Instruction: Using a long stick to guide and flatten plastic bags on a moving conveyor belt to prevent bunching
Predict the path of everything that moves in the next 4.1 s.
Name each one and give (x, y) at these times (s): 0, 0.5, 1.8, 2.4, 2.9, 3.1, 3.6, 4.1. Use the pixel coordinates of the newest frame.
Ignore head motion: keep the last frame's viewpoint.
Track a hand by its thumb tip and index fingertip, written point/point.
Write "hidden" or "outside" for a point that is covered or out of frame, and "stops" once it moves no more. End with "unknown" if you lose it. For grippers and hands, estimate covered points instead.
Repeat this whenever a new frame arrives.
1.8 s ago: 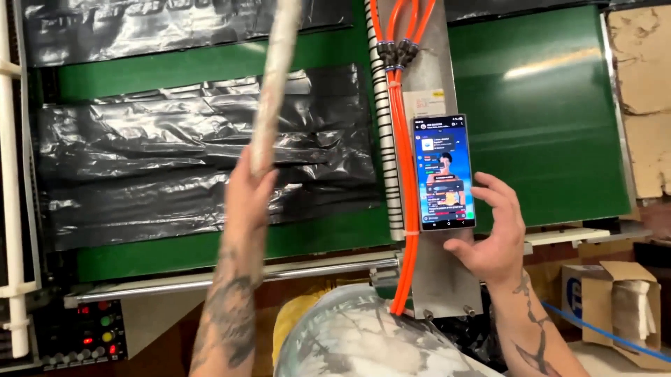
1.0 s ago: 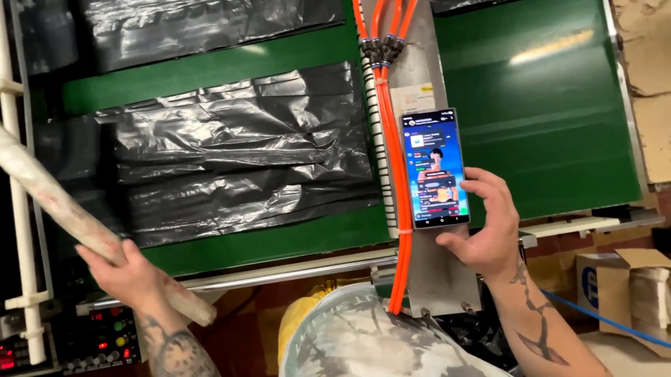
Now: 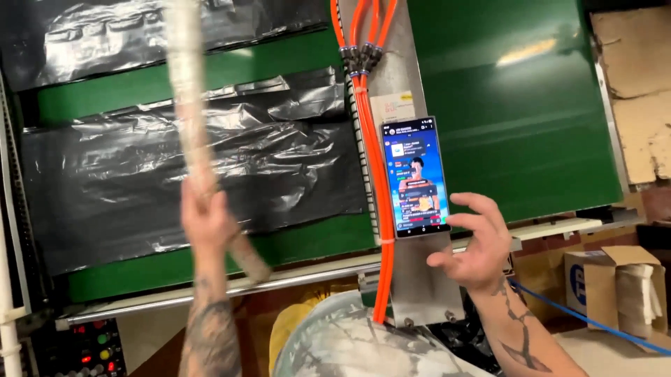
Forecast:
long white wrapped stick: (192, 131) (28, 276) (142, 125) (23, 245) (272, 104) (276, 118) (64, 207) (41, 189)
left hand: (224, 195)/(193, 180) (6, 259)/(22, 276) (186, 190)/(161, 172) (90, 252)/(33, 267) (296, 140)/(268, 121) (291, 161)/(267, 137) (151, 272)/(105, 268) (106, 230)/(61, 223)
right hand: (424, 266)/(448, 222) (430, 262)/(442, 228) (434, 264)/(450, 236) (416, 254)/(441, 192) (409, 238)/(436, 195) (413, 232)/(443, 185) (266, 282)/(254, 254) (252, 254)/(249, 227)

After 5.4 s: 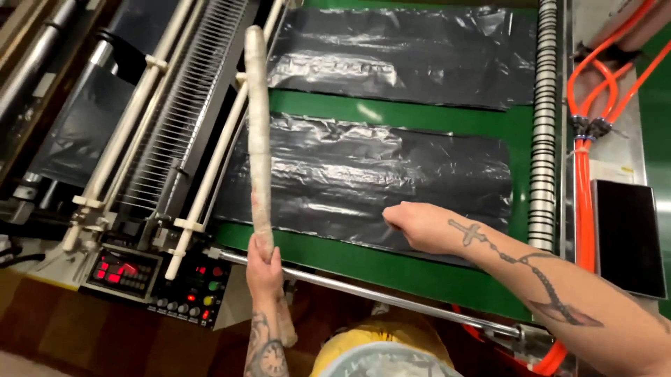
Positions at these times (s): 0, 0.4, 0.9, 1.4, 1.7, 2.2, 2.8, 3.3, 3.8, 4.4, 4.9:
long white wrapped stick: (260, 183) (263, 174) (448, 176) (269, 180) (244, 192) (302, 149) (424, 176) (252, 173) (245, 183) stops
left hand: (279, 249)/(254, 234) (283, 216)/(261, 203) (455, 220)/(441, 199) (283, 229)/(266, 206) (268, 225)/(246, 217) (312, 186)/(295, 170) (420, 194)/(416, 177) (270, 244)/(247, 229) (263, 249)/(244, 234) stops
right hand: (403, 223)/(403, 233) (407, 247)/(399, 239) (408, 249)/(405, 245) (412, 254)/(412, 240) (417, 246)/(412, 229) (405, 256)/(400, 239) (412, 262)/(410, 249) (407, 258)/(403, 244) (404, 260)/(400, 239) stops

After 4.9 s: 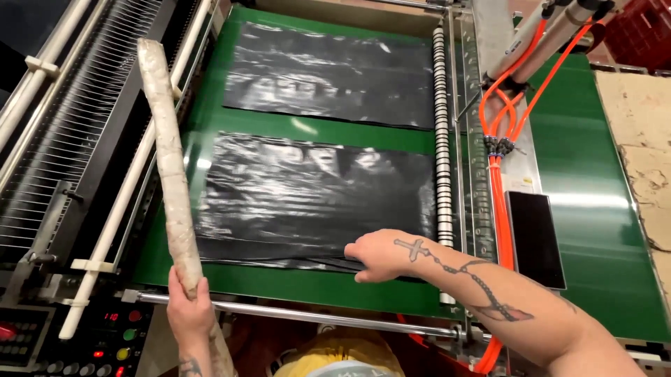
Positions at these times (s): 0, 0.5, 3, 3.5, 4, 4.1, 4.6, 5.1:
long white wrapped stick: (177, 209) (175, 207) (186, 225) (287, 171) (303, 187) (262, 196) (183, 216) (244, 155)
left hand: (202, 281)/(174, 268) (201, 282)/(173, 267) (201, 275)/(173, 255) (298, 193)/(282, 175) (305, 209)/(292, 191) (266, 236)/(249, 209) (206, 279)/(175, 263) (266, 182)/(244, 159)
right hand: (357, 279)/(353, 259) (357, 278)/(350, 257) (306, 376)/outside outside/(352, 373) unknown

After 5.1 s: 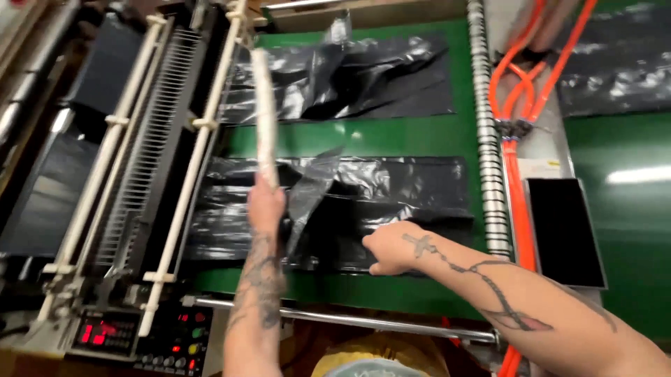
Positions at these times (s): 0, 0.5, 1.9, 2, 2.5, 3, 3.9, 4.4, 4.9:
long white wrapped stick: (267, 173) (410, 170) (374, 165) (412, 173) (360, 171) (219, 189) (423, 159) (304, 177) (213, 186)
left hand: (289, 194)/(268, 176) (412, 187)/(397, 173) (384, 192)/(365, 177) (420, 196)/(401, 180) (360, 196)/(350, 172) (247, 225)/(216, 210) (429, 186)/(410, 165) (308, 222)/(291, 202) (238, 212)/(211, 196)
right hand: (373, 272)/(376, 252) (389, 280)/(388, 276) (382, 276)/(384, 265) (385, 279)/(391, 270) (385, 278)/(387, 269) (384, 276)/(385, 266) (394, 283)/(397, 279) (381, 279)/(379, 261) (354, 300)/(347, 252)

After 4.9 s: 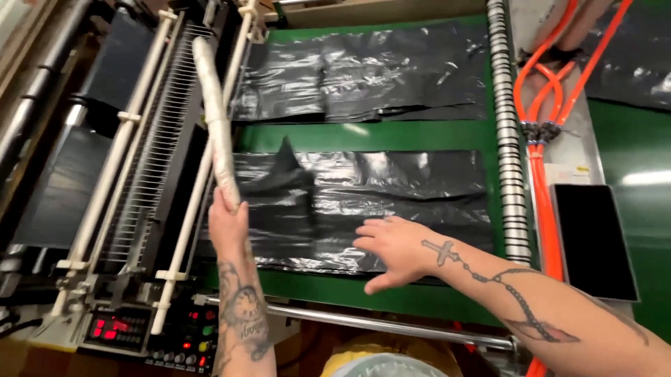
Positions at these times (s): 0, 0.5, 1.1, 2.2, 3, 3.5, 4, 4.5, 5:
long white wrapped stick: (224, 178) (457, 162) (241, 209) (443, 168) (233, 234) (287, 178) (413, 188) (236, 236) (225, 209)
left hand: (249, 204)/(222, 188) (455, 179)/(442, 164) (263, 272)/(238, 257) (445, 186)/(428, 171) (259, 273)/(235, 260) (308, 207)/(285, 193) (412, 209)/(401, 185) (263, 274)/(239, 261) (248, 234)/(223, 219)
right hand: (369, 295)/(360, 246) (406, 279)/(414, 260) (395, 271)/(395, 255) (405, 288)/(409, 277) (409, 273)/(404, 250) (377, 300)/(374, 259) (401, 280)/(404, 260) (409, 274)/(406, 255) (397, 279)/(389, 253)

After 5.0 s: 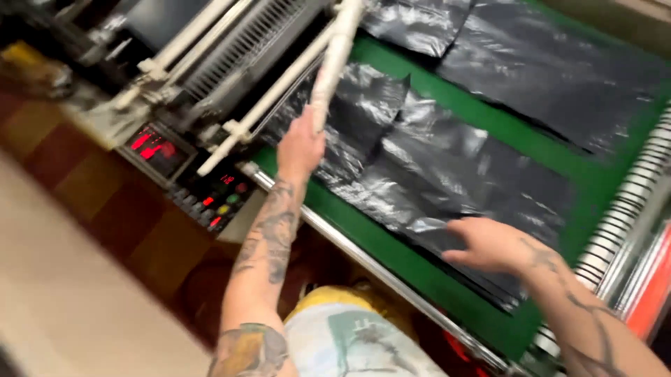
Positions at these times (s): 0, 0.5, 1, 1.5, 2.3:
long white wrapped stick: (321, 99) (540, 201) (378, 121) (312, 128) (521, 200)
left hand: (326, 135)/(312, 108) (538, 219)/(526, 194) (341, 187)/(337, 158) (314, 172)/(297, 152) (510, 218)/(503, 195)
right hand: (445, 255)/(446, 229) (451, 261)/(459, 254) (459, 254)/(459, 244) (456, 257)/(458, 242) (445, 261)/(447, 246)

